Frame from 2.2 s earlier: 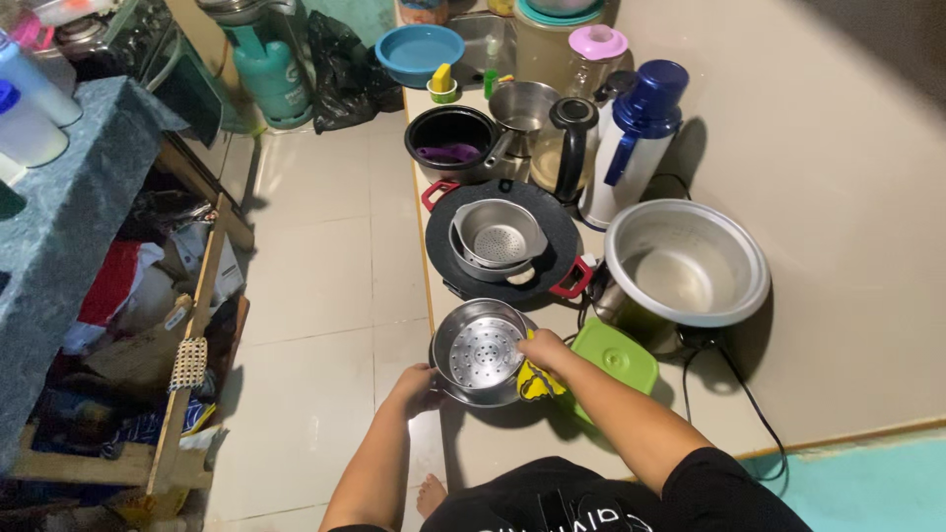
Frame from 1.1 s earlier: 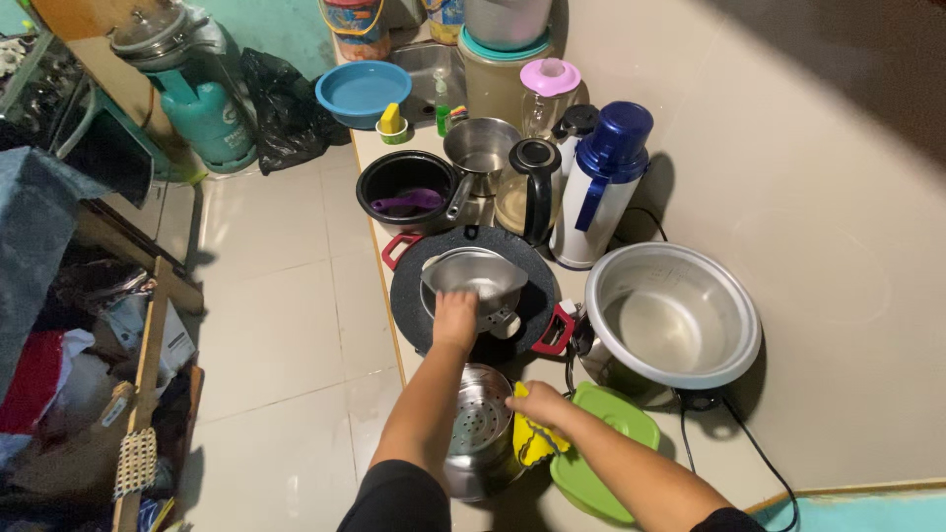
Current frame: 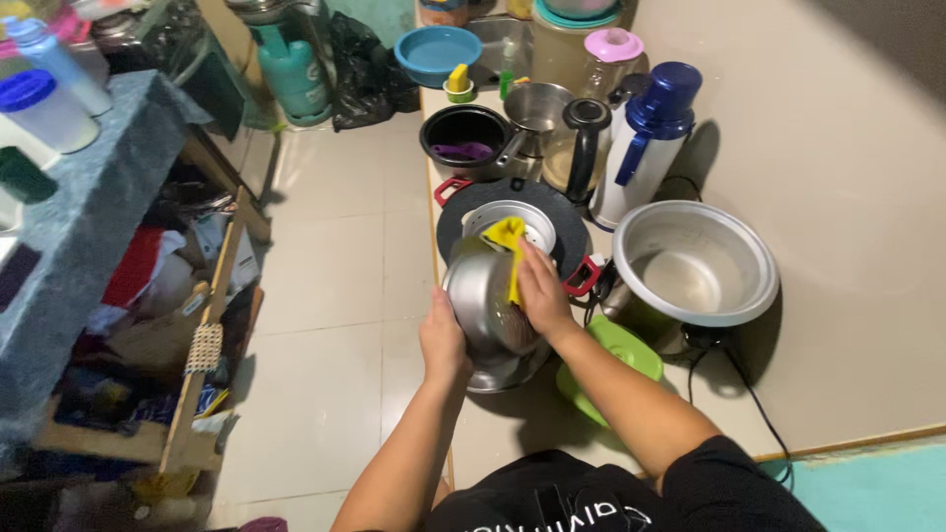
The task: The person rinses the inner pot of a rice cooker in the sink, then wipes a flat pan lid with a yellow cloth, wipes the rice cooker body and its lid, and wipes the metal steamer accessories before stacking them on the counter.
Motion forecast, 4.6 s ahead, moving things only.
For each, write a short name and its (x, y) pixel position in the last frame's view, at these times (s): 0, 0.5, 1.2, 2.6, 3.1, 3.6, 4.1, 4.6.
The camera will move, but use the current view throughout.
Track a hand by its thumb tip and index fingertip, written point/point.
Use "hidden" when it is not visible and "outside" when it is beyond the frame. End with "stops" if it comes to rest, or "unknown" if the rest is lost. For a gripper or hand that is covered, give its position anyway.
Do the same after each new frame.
yellow cloth: (508, 245) (513, 263) (565, 294) (530, 264) (525, 276) (561, 253) (534, 284) (586, 360)
metal strainer bowl with tab handle: (488, 299) (513, 329) (503, 297) (486, 282) (508, 308) (500, 298) (485, 288) (527, 283)
left hand: (433, 295)/(459, 294) (477, 296)/(490, 325) (435, 280)/(463, 284) (448, 307)/(448, 292) (480, 326)/(471, 280) (467, 321)/(460, 276) (461, 318)/(449, 273) (499, 303)/(490, 286)
right hand: (517, 272)/(516, 248) (531, 270)/(524, 255) (558, 251)/(542, 262) (569, 281)/(549, 256) (539, 278)/(534, 268) (578, 262)/(587, 247) (545, 273)/(549, 260) (580, 292)/(572, 291)

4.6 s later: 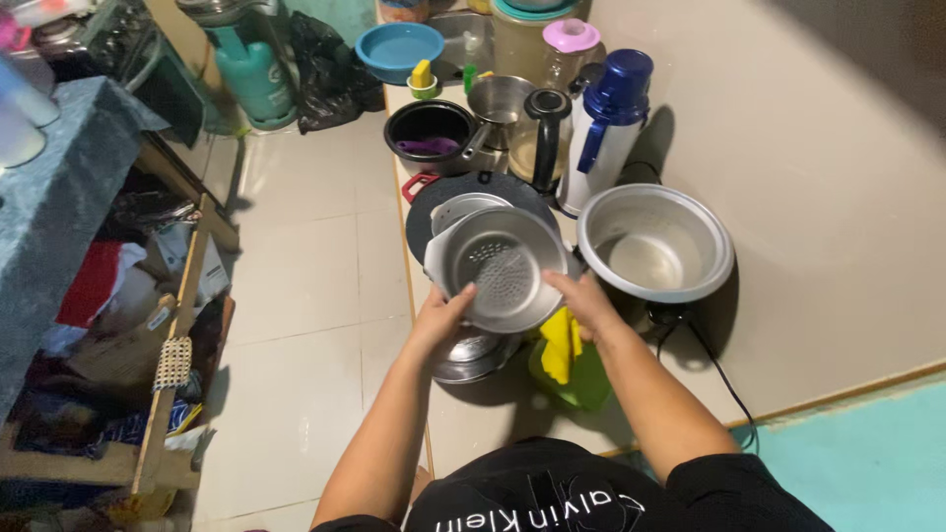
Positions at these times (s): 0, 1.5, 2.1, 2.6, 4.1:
yellow cloth: (560, 343) (708, 318) (728, 342) (679, 305) (692, 308)
metal strainer bowl with tab handle: (498, 269) (722, 227) (738, 246) (650, 242) (648, 253)
shiny perforated steel steamer tray: (471, 347) (610, 242) (613, 203) (509, 224) (519, 243)
left hand: (472, 290)/(463, 275) (562, 300)/(579, 291) (581, 266)/(590, 258) (505, 276)/(506, 270) (513, 292)/(513, 284)
right hand: (551, 276)/(545, 277) (753, 273)/(715, 274) (772, 290)/(751, 292) (691, 257)/(714, 260) (704, 286)/(691, 273)

